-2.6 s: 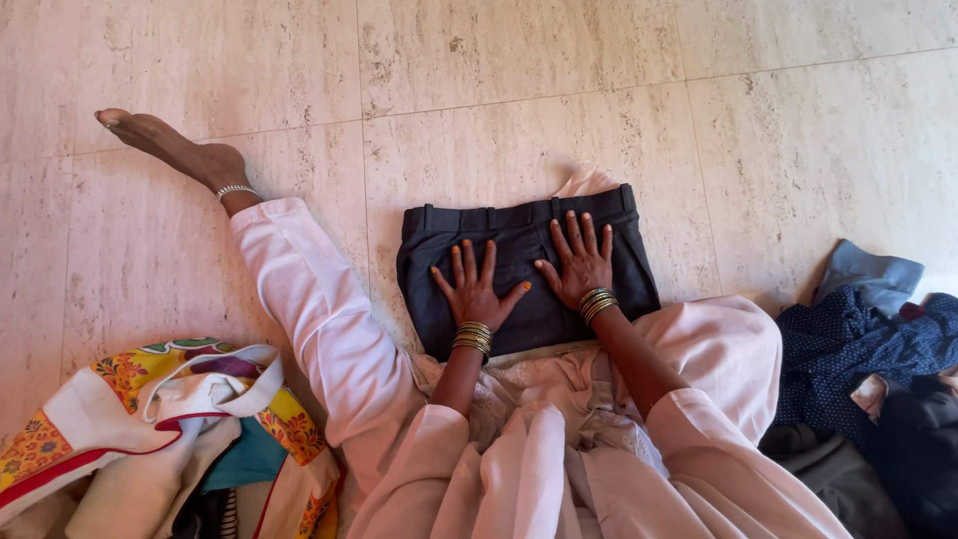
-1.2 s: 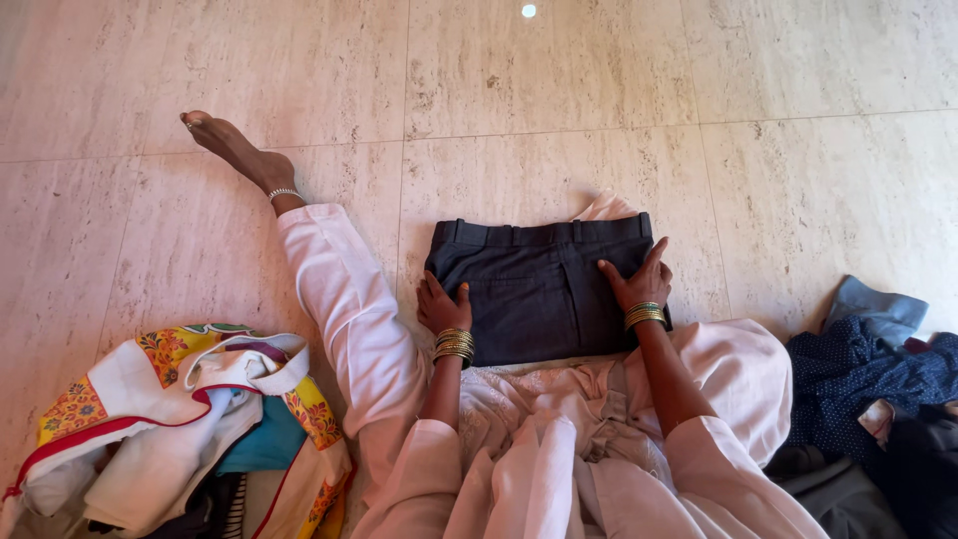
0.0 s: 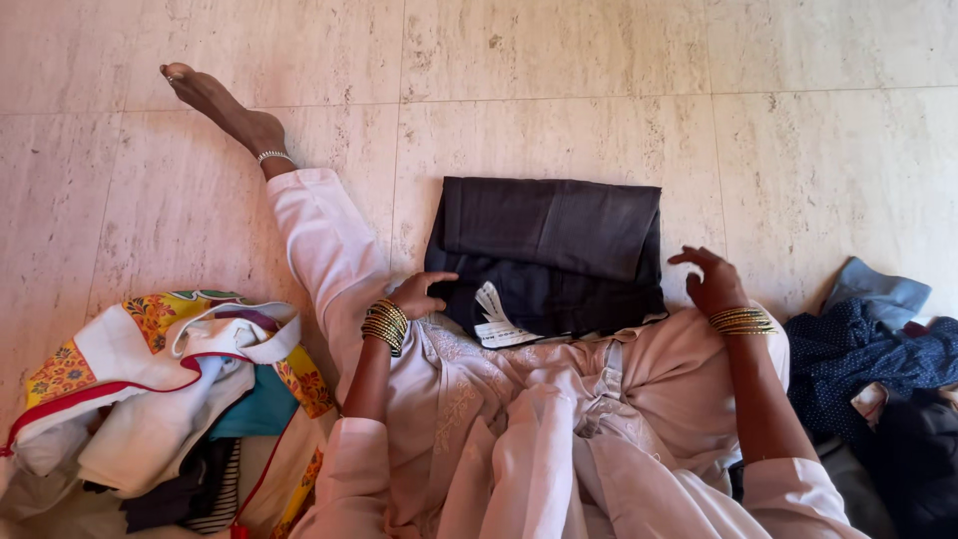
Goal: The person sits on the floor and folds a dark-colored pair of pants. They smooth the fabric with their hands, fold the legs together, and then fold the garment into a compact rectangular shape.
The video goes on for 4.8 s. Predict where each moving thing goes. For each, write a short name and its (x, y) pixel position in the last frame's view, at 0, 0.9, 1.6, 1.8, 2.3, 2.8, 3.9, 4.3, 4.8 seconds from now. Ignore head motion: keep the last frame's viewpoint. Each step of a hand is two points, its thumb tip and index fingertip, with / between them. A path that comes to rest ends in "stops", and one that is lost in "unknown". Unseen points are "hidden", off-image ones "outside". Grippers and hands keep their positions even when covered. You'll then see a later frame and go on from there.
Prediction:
dark navy pants: (548, 259) (546, 266) (544, 283) (544, 283) (545, 272) (547, 232) (550, 268) stops
left hand: (444, 299)/(448, 270) (495, 290)/(504, 262) (533, 272)/(504, 237) (526, 271)/(487, 237) (589, 307)/(550, 270) (550, 264)/(542, 214) (534, 290)/(526, 256) (526, 273)/(498, 239) (524, 263)/(503, 232)
right hand: (686, 271)/(674, 253) (612, 297)/(588, 256) (546, 272)/(566, 234) (569, 259)/(597, 225) (592, 258)/(605, 235) (592, 254)/(610, 253) (549, 317)/(555, 298) (565, 257)/(584, 218) (557, 259)/(578, 219)

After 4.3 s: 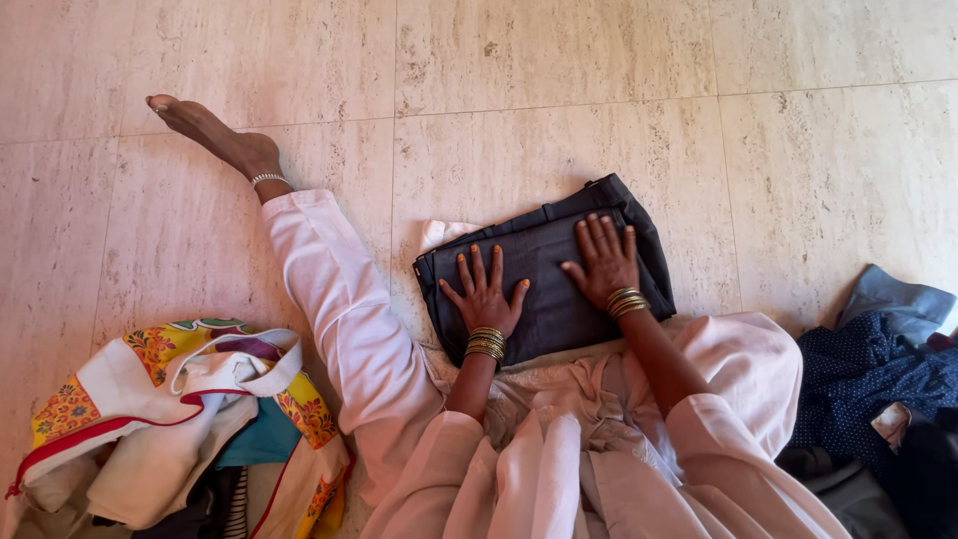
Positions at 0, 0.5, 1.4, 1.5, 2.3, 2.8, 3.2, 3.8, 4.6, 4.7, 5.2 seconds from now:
left hand: (524, 281)/(496, 246) (523, 271)/(500, 240) (529, 272)/(509, 239) (513, 272)/(492, 240) (459, 261)/(455, 252) (397, 291)/(408, 272) (525, 255)/(511, 223) (480, 260)/(454, 236) (505, 255)/(474, 224) (487, 248)/(453, 223) (525, 273)/(500, 240)
right hand: (564, 262)/(583, 221) (556, 265)/(577, 224) (532, 275)/(548, 232) (541, 274)/(557, 233) (608, 260)/(614, 252) (696, 259)/(678, 243) (532, 259)/(547, 219) (598, 249)/(634, 220) (610, 238)/(646, 210) (629, 235)/(669, 211) (536, 268)/(556, 229)

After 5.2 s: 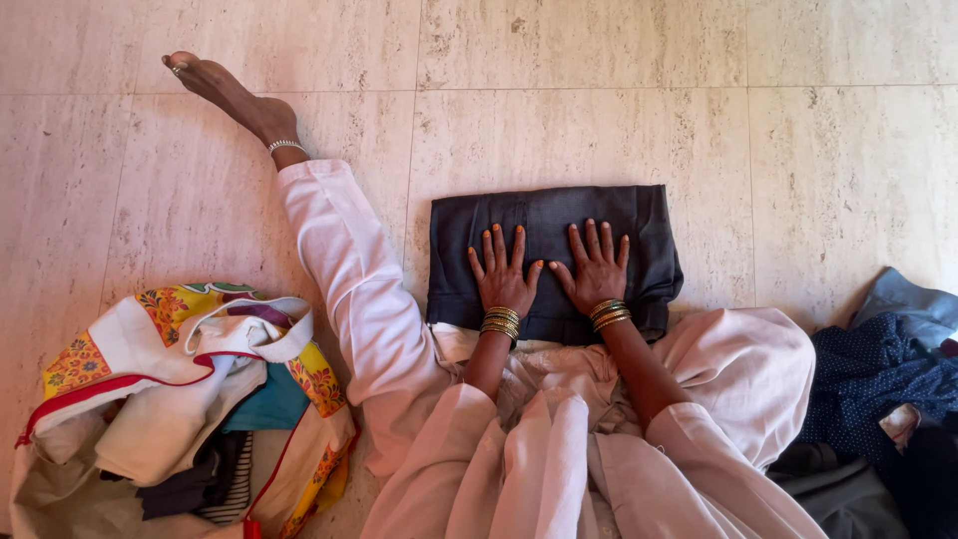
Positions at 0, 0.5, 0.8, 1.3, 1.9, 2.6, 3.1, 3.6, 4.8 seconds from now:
dark navy pants: (552, 264) (552, 264) (557, 262) (561, 261) (565, 261) (548, 271) (569, 215) (575, 260) (575, 260)
left hand: (540, 262)/(517, 227) (524, 257)/(492, 226) (576, 273)/(578, 258) (581, 258)/(579, 253) (512, 243)/(493, 223) (481, 242)/(477, 242) (445, 261)/(464, 251) (547, 260)/(535, 225) (541, 262)/(520, 227)
right hand: (552, 258)/(575, 220) (660, 239)/(689, 222) (579, 318)/(587, 291) (573, 284)/(578, 267) (596, 268)/(598, 265) (613, 245)/(639, 243) (685, 257)/(675, 241) (560, 267)/(577, 225) (555, 266)/(574, 224)

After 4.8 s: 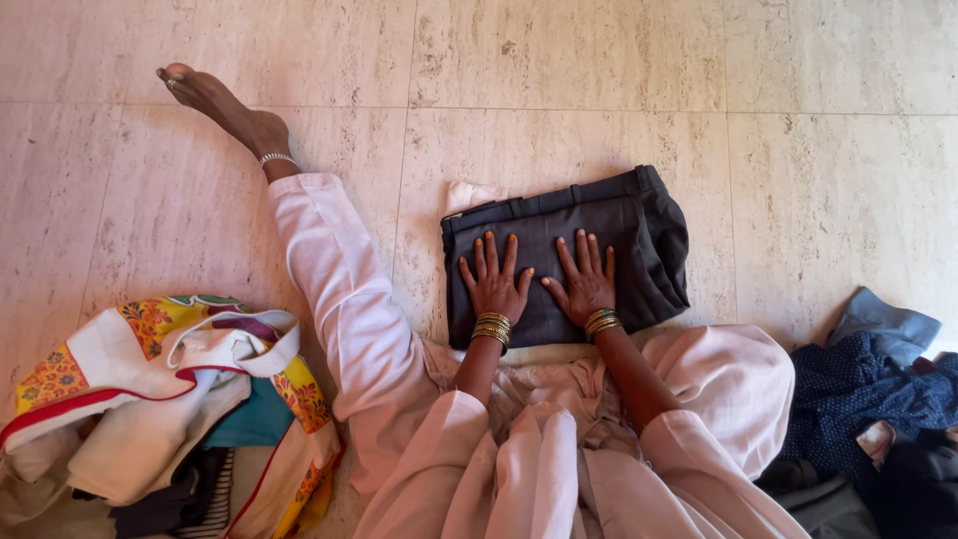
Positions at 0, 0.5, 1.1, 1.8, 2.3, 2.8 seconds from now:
dark navy pants: (564, 262) (564, 262) (551, 267) (291, 317) (167, 528) (140, 472)
left hand: (531, 271)/(512, 237) (482, 251)/(436, 227) (507, 277)/(448, 256) (276, 327)/(221, 298) outside (105, 504)/(34, 533)
right hand: (545, 275)/(564, 235) (624, 244)/(664, 219) (598, 261)/(655, 241) (408, 263)/(419, 203) (213, 434)/(196, 377) (233, 375)/(209, 317)

